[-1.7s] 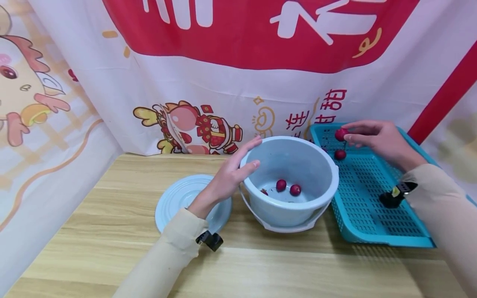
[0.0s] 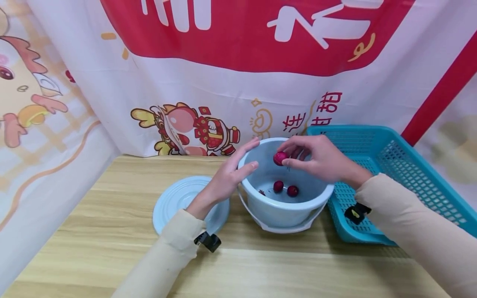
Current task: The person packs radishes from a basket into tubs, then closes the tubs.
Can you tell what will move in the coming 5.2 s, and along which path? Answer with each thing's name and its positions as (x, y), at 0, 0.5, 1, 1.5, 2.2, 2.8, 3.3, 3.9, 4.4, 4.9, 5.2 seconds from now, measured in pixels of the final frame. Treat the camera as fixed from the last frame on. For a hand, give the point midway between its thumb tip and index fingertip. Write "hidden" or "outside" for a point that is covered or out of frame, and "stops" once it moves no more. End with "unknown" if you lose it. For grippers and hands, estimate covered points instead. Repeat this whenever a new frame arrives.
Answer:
small red radish: (280, 158) (279, 167) (279, 171) (300, 201) stops
right hand: (277, 159) (275, 168) (275, 171) (275, 171) (278, 166) (310, 134) (336, 126) (341, 133) (339, 143) (337, 152) (336, 154)

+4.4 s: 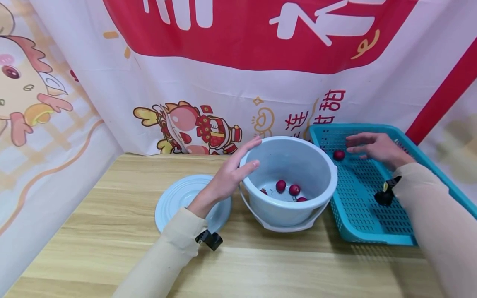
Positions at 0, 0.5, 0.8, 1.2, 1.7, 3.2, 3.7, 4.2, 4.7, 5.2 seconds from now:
small red radish: (338, 155) (338, 155) (338, 155) (340, 157) (340, 158) (337, 129) (333, 126) (317, 125) (291, 143) (281, 150)
right hand: (342, 142) (340, 151) (339, 153) (338, 155) (338, 157) (334, 125) (331, 122) (316, 123) (290, 140) (279, 149)

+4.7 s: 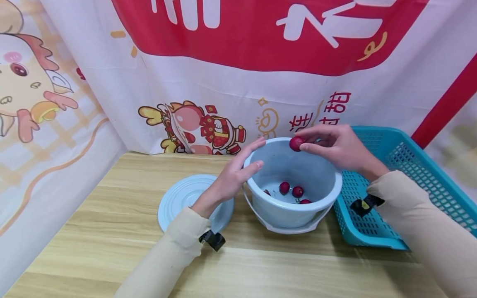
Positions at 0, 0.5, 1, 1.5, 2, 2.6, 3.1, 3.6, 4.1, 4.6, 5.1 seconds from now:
small red radish: (297, 144) (286, 152) (286, 154) (272, 189) stops
right hand: (295, 141) (284, 150) (284, 154) (284, 154) (290, 149) (310, 134) (327, 126) (333, 132) (333, 150) (328, 163) (330, 164)

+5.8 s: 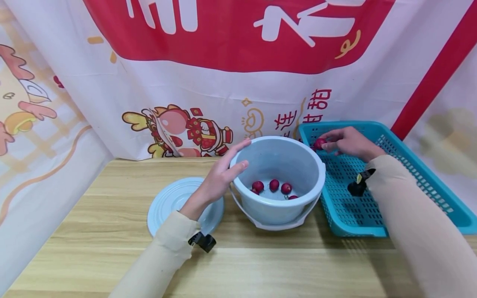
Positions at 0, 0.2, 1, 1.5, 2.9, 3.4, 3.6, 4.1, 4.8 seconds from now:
small red radish: (320, 144) (321, 138) (312, 124) (302, 122) (268, 143) (267, 148) (256, 189) stops
right hand: (316, 143) (318, 136) (313, 122) (308, 119) (277, 142) (277, 143) (278, 143) (278, 143) (264, 107)

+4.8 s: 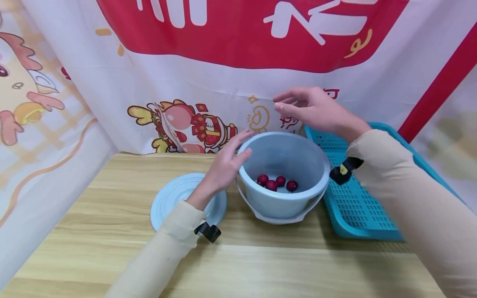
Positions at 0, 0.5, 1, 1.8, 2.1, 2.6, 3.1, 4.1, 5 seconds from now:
round light blue tub lid: (188, 204) (188, 204) (188, 204) (188, 204) (188, 204) (188, 207) (189, 206) (175, 198) (203, 145)
left hand: (248, 139) (214, 119) (170, 121) (148, 167) (145, 178) (148, 181) (151, 186) (139, 184) (167, 134)
right hand: (271, 105) (249, 91) (205, 97) (192, 156) (199, 169) (198, 177) (203, 177) (203, 178) (238, 126)

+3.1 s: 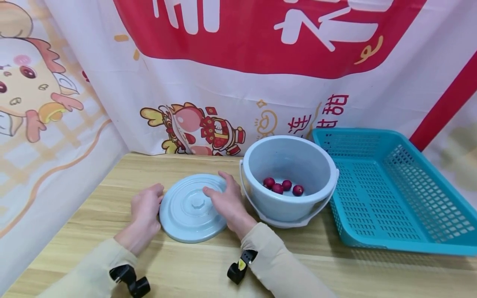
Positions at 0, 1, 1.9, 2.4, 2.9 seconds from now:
round light blue tub lid: (196, 206) (183, 198) (212, 146) (286, 159) (291, 167)
left hand: (160, 186) (148, 184) (178, 135) (244, 141) (251, 147)
right hand: (210, 178) (210, 180) (247, 129) (314, 141) (315, 149)

